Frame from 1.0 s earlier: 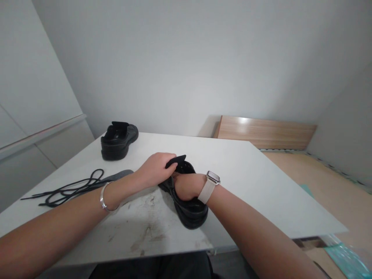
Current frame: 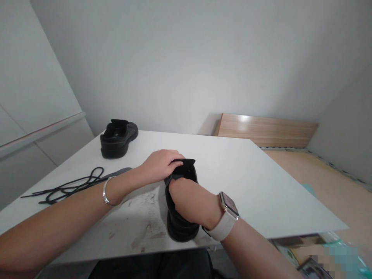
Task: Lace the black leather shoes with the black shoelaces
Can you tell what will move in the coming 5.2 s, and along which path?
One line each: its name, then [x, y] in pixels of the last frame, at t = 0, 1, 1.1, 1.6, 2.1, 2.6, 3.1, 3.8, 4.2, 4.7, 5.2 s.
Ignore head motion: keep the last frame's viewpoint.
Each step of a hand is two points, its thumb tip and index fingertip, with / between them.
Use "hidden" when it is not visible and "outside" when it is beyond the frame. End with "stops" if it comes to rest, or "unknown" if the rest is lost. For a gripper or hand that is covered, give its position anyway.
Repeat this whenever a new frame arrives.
black leather shoe: [181, 201] [180, 199] [180, 200] [181, 194] stops
black shoelace: [87, 187] [108, 188] [110, 188] [101, 157] [140, 162] [168, 151] [170, 135] [167, 158] [168, 157] [172, 157] [172, 158]
left hand: [181, 163]/[184, 165] [102, 187]/[107, 186] [104, 186]/[107, 186] [100, 132]/[98, 130] unknown
right hand: [174, 193]/[172, 193] [182, 169]/[176, 172] [182, 169]/[176, 171] [161, 167]/[160, 157] [176, 167]/[165, 181] [251, 168]/[258, 166] [265, 176]/[281, 162] [261, 144]/[257, 140] [204, 144]/[203, 140] [192, 162]/[190, 164] [190, 165]/[188, 167]

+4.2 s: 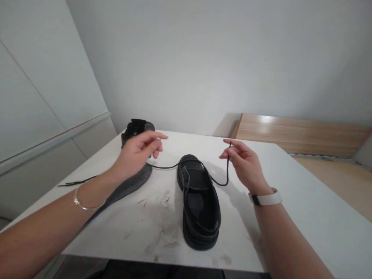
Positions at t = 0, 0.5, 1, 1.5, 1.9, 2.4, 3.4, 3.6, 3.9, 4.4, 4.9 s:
black shoelace: [187, 161] [190, 161] [190, 161] [191, 161] [191, 160] [194, 161] [173, 175] [175, 175] [194, 162] [191, 167] [183, 165]
left hand: [161, 142]/[163, 139] [179, 170]/[181, 172] [179, 170]/[181, 172] [179, 168]/[181, 171] [181, 169]/[183, 170] [183, 168]/[183, 169] [184, 171]/[181, 174] [183, 168]/[182, 174] [200, 156]/[198, 161] [211, 145]/[202, 143] [187, 157]/[184, 160]
right hand: [227, 148]/[225, 144] [211, 167]/[209, 169] [209, 170]/[206, 173] [209, 170]/[207, 172] [209, 170]/[207, 172] [209, 169]/[202, 171] [207, 170]/[202, 174] [209, 173]/[202, 175] [201, 161]/[197, 163] [208, 155]/[201, 148] [205, 158]/[198, 161]

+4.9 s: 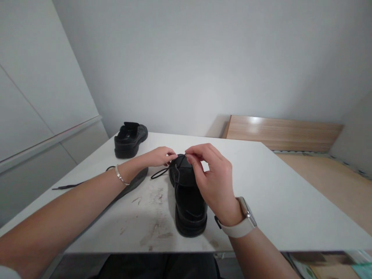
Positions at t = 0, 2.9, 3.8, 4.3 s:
black shoelace: [174, 164] [190, 137] [189, 162] [187, 162]

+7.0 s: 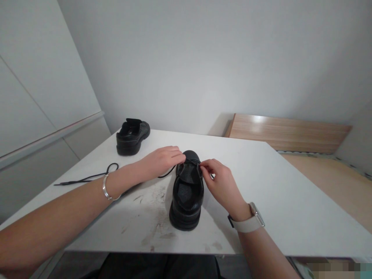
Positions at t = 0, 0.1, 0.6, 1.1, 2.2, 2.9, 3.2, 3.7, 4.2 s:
black shoelace: [191, 163] [191, 163] [192, 163] [192, 161] [188, 143] [187, 163] [189, 163] stops
left hand: [180, 161]/[179, 167] [178, 158]/[177, 166] [185, 171]/[189, 163] [183, 162]/[183, 166] [201, 107]/[197, 104] [144, 125]/[144, 126] [133, 133]/[135, 132] [161, 155]/[163, 155] [180, 166]/[182, 168]
right hand: [203, 168]/[198, 170] [203, 168]/[198, 170] [196, 171]/[196, 166] [199, 166]/[196, 171] [196, 112]/[201, 104] [259, 156]/[263, 157] [264, 168]/[270, 170] [233, 167]/[233, 165] [206, 172]/[201, 172]

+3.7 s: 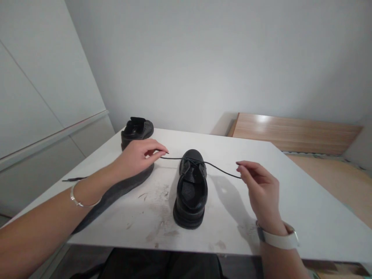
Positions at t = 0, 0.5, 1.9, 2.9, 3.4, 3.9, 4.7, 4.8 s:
black leather shoe: [191, 189] [191, 189] [190, 189] [192, 188] [192, 188] [178, 195] [174, 194] [174, 194]
black shoelace: [193, 162] [195, 162] [194, 162] [196, 158] [193, 159] [187, 157] [186, 154] [186, 155]
left hand: [166, 153]/[167, 154] [184, 165]/[185, 166] [188, 172]/[190, 169] [196, 123]/[194, 125] [192, 112]/[186, 114] [194, 116]/[191, 116] [190, 138]/[190, 129] [188, 137]/[189, 130]
right hand: [238, 167]/[237, 165] [210, 171]/[205, 171] [197, 174]/[195, 166] [222, 131]/[220, 132] [216, 122]/[215, 122] [201, 122]/[197, 122] [192, 130]/[196, 113] [190, 132]/[194, 116]

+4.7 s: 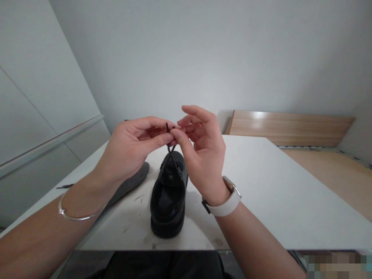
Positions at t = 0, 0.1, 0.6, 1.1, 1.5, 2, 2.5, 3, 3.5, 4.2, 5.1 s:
black shoelace: [172, 154] [172, 154] [172, 164] [172, 166] [169, 166] [169, 167] [170, 166] [171, 164] [173, 164] [177, 163] [173, 157]
left hand: [176, 138]/[175, 129] [174, 137]/[174, 130] [151, 123]/[154, 127] [140, 133]/[140, 134] [150, 155]/[153, 156] [155, 170]/[160, 173] [161, 171]/[163, 172] [166, 178]/[167, 174] [167, 172]/[165, 174] [181, 156]/[180, 158] [169, 159]/[175, 164]
right hand: [177, 130]/[179, 113] [175, 132]/[179, 117] [207, 139]/[210, 139] [218, 138]/[221, 140] [208, 163]/[206, 158] [184, 174]/[179, 173] [181, 175]/[174, 177] [176, 180]/[171, 179] [182, 175]/[177, 176] [179, 148]/[174, 151] [175, 156]/[174, 157]

